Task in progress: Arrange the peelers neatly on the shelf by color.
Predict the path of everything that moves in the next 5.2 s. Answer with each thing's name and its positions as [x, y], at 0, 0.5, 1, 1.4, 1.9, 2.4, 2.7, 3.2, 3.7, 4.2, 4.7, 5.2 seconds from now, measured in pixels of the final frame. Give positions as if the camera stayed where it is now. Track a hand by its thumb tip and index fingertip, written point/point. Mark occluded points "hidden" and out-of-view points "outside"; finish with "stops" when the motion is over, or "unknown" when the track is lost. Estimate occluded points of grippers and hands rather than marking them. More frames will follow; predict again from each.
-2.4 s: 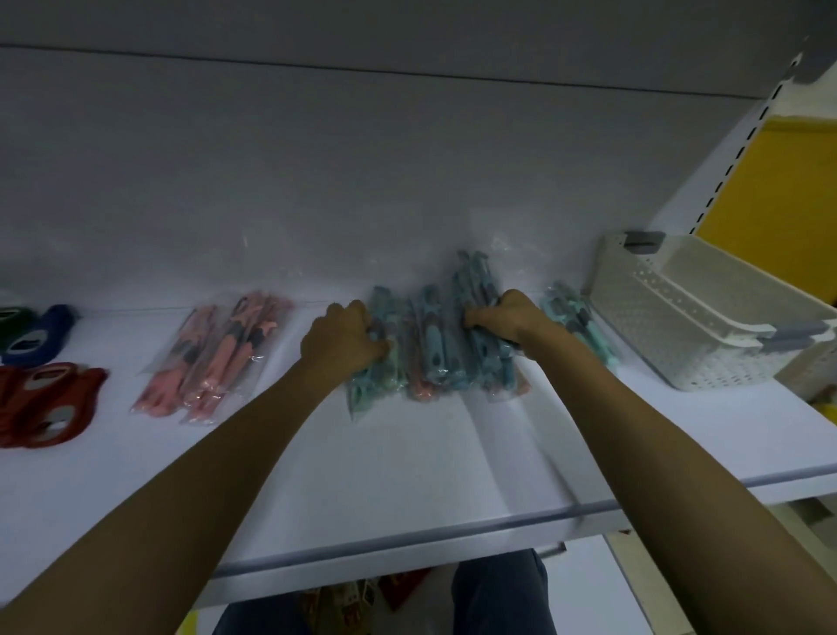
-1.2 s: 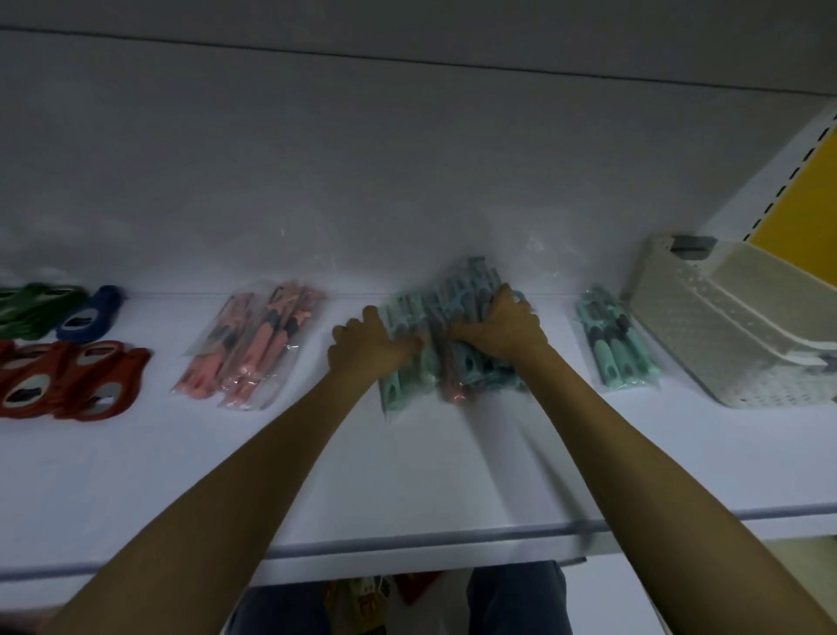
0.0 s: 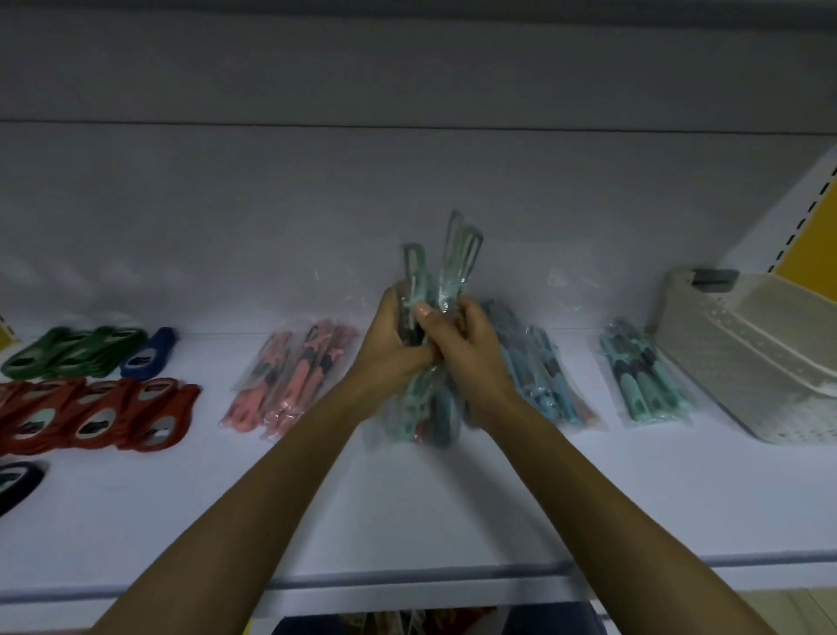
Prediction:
bunch of mint green peelers: [434, 314] [474, 325] [641, 360] [625, 371] [630, 364] [643, 368] stops
pink peeler in plastic wrap: hidden hidden [416, 400] [416, 400] [416, 400] [421, 399] [424, 399] [365, 383] [329, 359] hidden hidden hidden
left hand: [438, 348]/[426, 295] [482, 342]/[467, 299] [658, 354]/[656, 337] [631, 363]/[628, 358] [627, 356]/[639, 351] [520, 319]/[544, 302] [427, 405]/[413, 372] [354, 394]/[342, 374] [316, 422]/[303, 373] [324, 412]/[313, 363] [551, 443]/[565, 374] [549, 389]/[556, 367]
right hand: [420, 308]/[430, 294] [461, 328]/[463, 312] [650, 316]/[638, 328] [653, 384]/[653, 392] [655, 372]/[656, 358] [555, 344]/[539, 336] [467, 357]/[453, 343] [381, 394]/[380, 391] [327, 376]/[336, 368] [350, 362]/[350, 348] [590, 387]/[577, 371] [540, 417]/[577, 389]

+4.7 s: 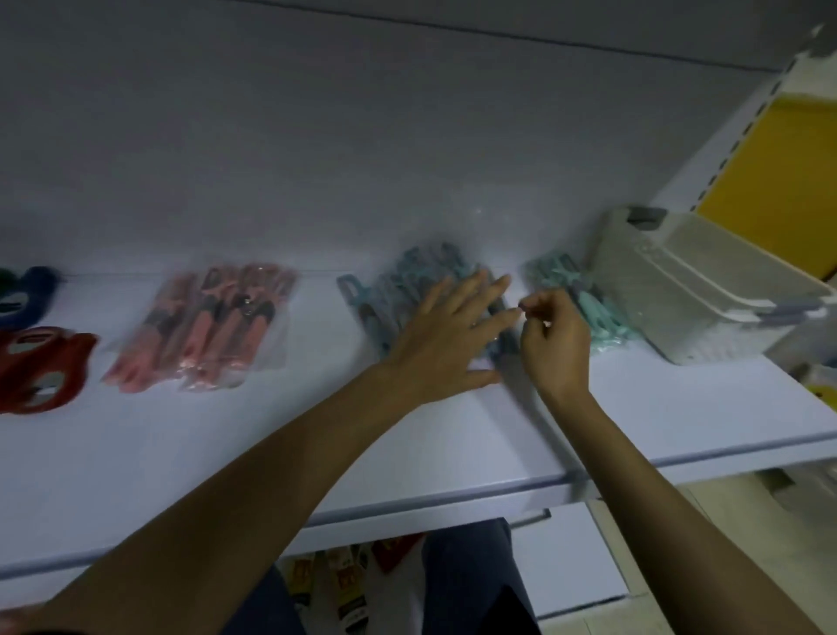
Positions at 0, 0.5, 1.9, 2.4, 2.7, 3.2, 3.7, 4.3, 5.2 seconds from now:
bunch of blue peelers: [428, 299] [428, 299] [428, 299] [428, 299] [428, 299] [428, 299] [447, 312] [431, 304] [436, 299]
pink peeler in plastic wrap: [513, 343] [507, 340] [423, 240] [228, 324] hidden hidden hidden hidden hidden
pink peeler in plastic wrap: hidden hidden hidden hidden hidden hidden hidden [461, 312] [489, 289]
left hand: [494, 376]/[510, 308] [493, 325]/[501, 303] [428, 239]/[442, 259] [231, 306]/[216, 308] [241, 315]/[230, 287] [481, 361]/[492, 296] [482, 276]/[480, 266] [403, 350]/[422, 333] [402, 314]/[397, 287]
right hand: [533, 320]/[521, 305] [484, 352]/[519, 324] [423, 297]/[427, 251] [209, 385]/[223, 346] [258, 370]/[262, 349] [508, 370]/[507, 354] [441, 338]/[450, 333] [491, 338]/[500, 337] [513, 319]/[518, 316]

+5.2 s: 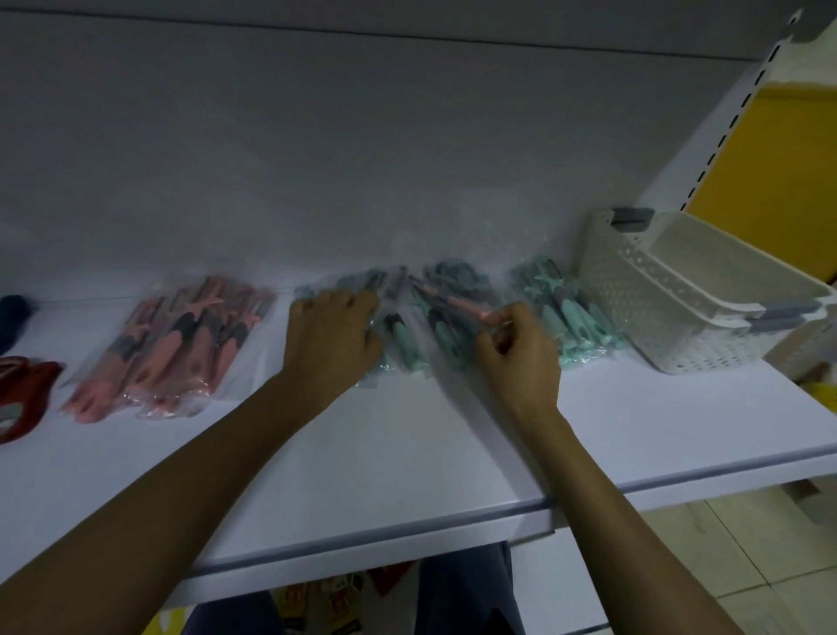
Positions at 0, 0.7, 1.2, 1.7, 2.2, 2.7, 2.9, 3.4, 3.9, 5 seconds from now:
bunch of blue peelers: [405, 314] [416, 321] [402, 328] [402, 328] [402, 328] [402, 328] [402, 328] [410, 332] [402, 334] [379, 337]
pink peeler in plastic wrap: [458, 302] [425, 322] [414, 310] [416, 280] [223, 280] [214, 337] [214, 337] hidden hidden hidden
mint green peeler in plastic wrap: [399, 334] hidden hidden hidden [399, 315] [413, 311] [453, 301] [561, 293] hidden hidden
left hand: [370, 331]/[365, 303] [415, 341]/[396, 309] [403, 319]/[387, 307] [425, 281]/[435, 306] [222, 286]/[211, 285] [355, 336]/[356, 314] [399, 332]/[403, 303] [542, 360]/[523, 333] [416, 326]/[404, 320] [347, 295]/[355, 318]
right hand: [484, 333]/[489, 330] [457, 318]/[477, 321] [412, 330]/[418, 306] [408, 321]/[413, 337] [397, 343]/[416, 328] [395, 335]/[413, 332] [447, 317]/[454, 336] [560, 306]/[580, 282] [483, 332]/[490, 330] [397, 281]/[419, 323]

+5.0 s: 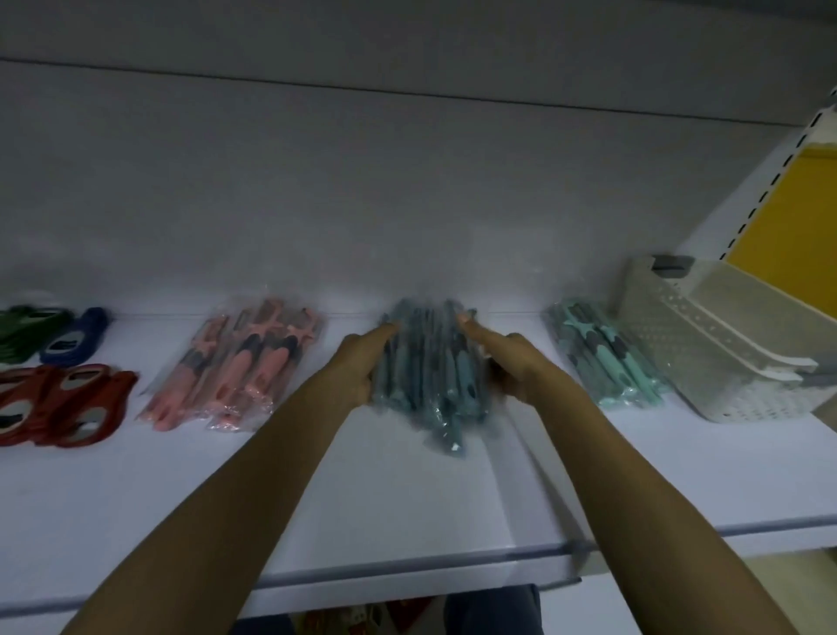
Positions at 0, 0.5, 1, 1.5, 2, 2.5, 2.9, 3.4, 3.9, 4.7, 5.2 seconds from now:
bunch of mint green peelers: [604, 354] [604, 354] [604, 354] [604, 354] [604, 354] [604, 354] [604, 354] [604, 354] [604, 354] [561, 357] [579, 336]
bunch of blue peelers: [432, 367] [441, 347] [434, 351] [460, 362] [462, 352] [430, 359] [436, 350] [426, 344] [425, 356] stops
left hand: [402, 325]/[406, 347] [456, 319]/[461, 327] [459, 363]/[446, 323] [493, 398]/[465, 333] [477, 395]/[444, 345] [413, 340]/[384, 329] [436, 336]/[417, 306] [453, 376]/[440, 335] [543, 337]/[548, 325] [584, 317]/[574, 340] [630, 332]/[595, 289]
right hand: [452, 315]/[465, 355] [432, 335]/[442, 314] [452, 352]/[462, 323] [476, 344]/[468, 314] [448, 355]/[466, 325] [453, 338]/[455, 349] [455, 343]/[474, 344] [453, 341]/[440, 334] [554, 317]/[555, 306] [570, 313]/[551, 346] [605, 332]/[578, 309]

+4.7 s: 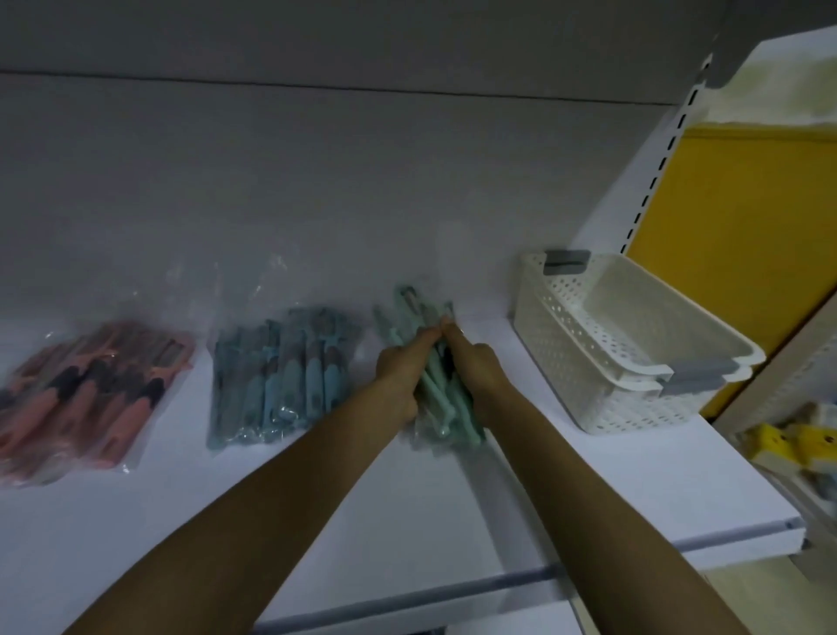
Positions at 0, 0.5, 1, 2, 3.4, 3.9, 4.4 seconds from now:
bunch of mint green peelers: [434, 369] [445, 347] [444, 357] [436, 356] [460, 359] stops
bunch of pink peelers: [89, 397] [89, 397] [89, 397] [89, 397] [89, 397] [118, 380] [120, 381]
left hand: [448, 326]/[448, 350] [467, 347]/[439, 297] [464, 327]/[434, 315] [477, 384]/[457, 357] [288, 376]/[299, 350] [42, 436]/[75, 399] [24, 421]/[45, 381]
right hand: [438, 322]/[426, 358] [476, 340]/[465, 313] [448, 292]/[433, 316] [504, 390]/[484, 374] [265, 347]/[271, 344] [94, 399]/[110, 403] [35, 410]/[100, 382]

